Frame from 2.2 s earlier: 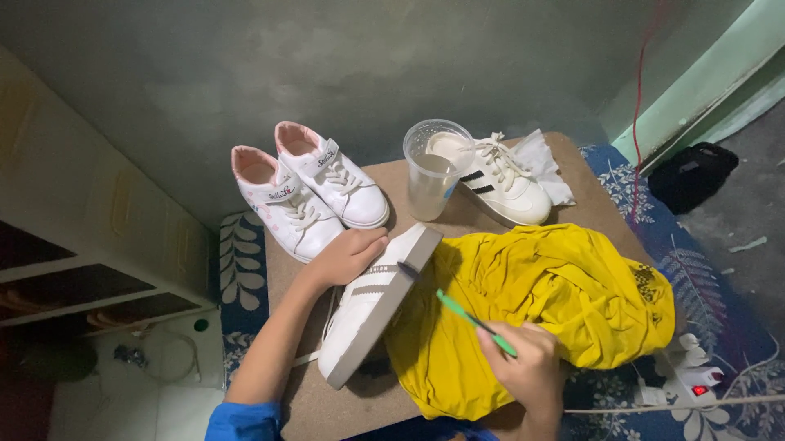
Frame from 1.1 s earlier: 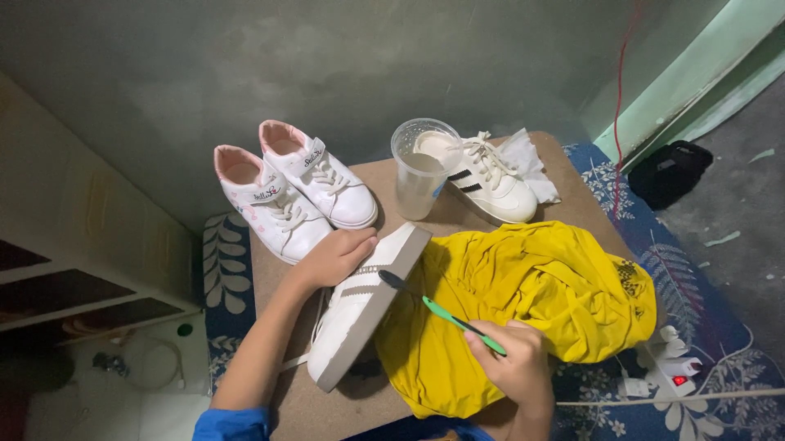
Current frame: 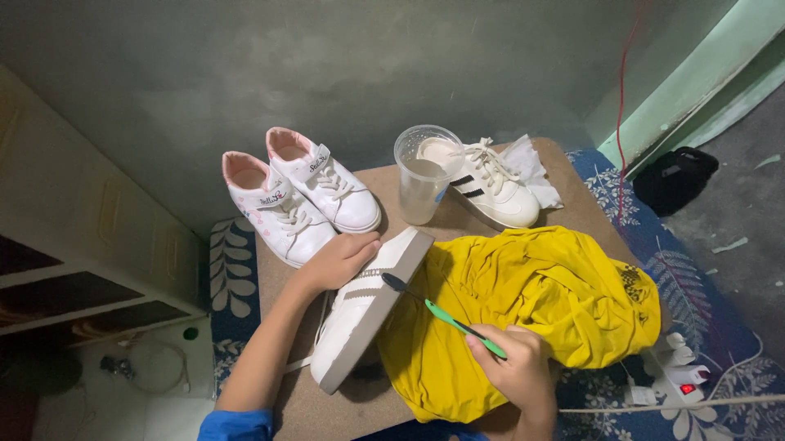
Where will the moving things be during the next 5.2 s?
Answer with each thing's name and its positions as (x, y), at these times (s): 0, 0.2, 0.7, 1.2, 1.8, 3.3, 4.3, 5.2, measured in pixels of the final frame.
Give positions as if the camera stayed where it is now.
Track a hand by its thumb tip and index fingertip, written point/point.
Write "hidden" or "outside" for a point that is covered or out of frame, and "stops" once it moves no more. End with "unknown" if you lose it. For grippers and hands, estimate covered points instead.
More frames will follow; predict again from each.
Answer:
green and black toothbrush: (444, 316) (447, 308) (446, 337) (447, 338) (447, 336) (446, 335) stops

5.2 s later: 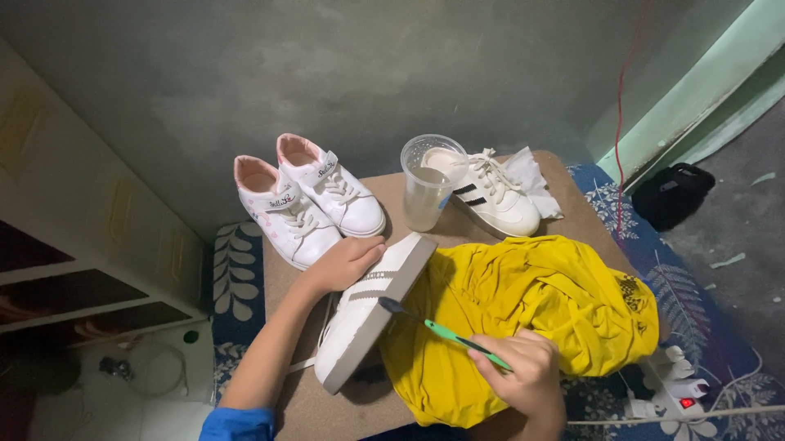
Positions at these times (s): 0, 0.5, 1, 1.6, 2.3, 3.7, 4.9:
green and black toothbrush: (445, 333) (449, 325) (453, 318) (454, 318) (452, 322) (456, 320) (445, 311)
right hand: (472, 348)/(474, 343) (474, 344)/(477, 337) (475, 341)/(477, 335) (478, 342)/(479, 333) (477, 341)/(478, 335) (479, 345)/(478, 334) (468, 336)/(469, 326)

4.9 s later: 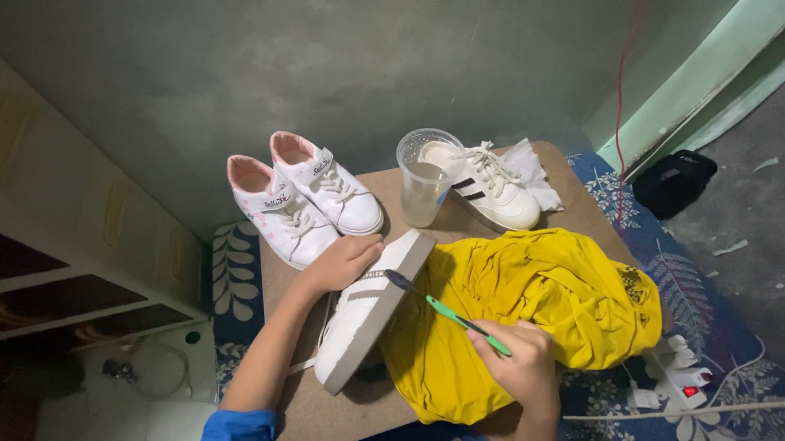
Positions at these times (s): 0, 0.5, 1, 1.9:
green and black toothbrush: (446, 311) (451, 329) (471, 306) (457, 321)
right hand: (470, 336)/(472, 326) (477, 344)/(476, 333) (493, 332)/(493, 321) (481, 340)/(481, 329)

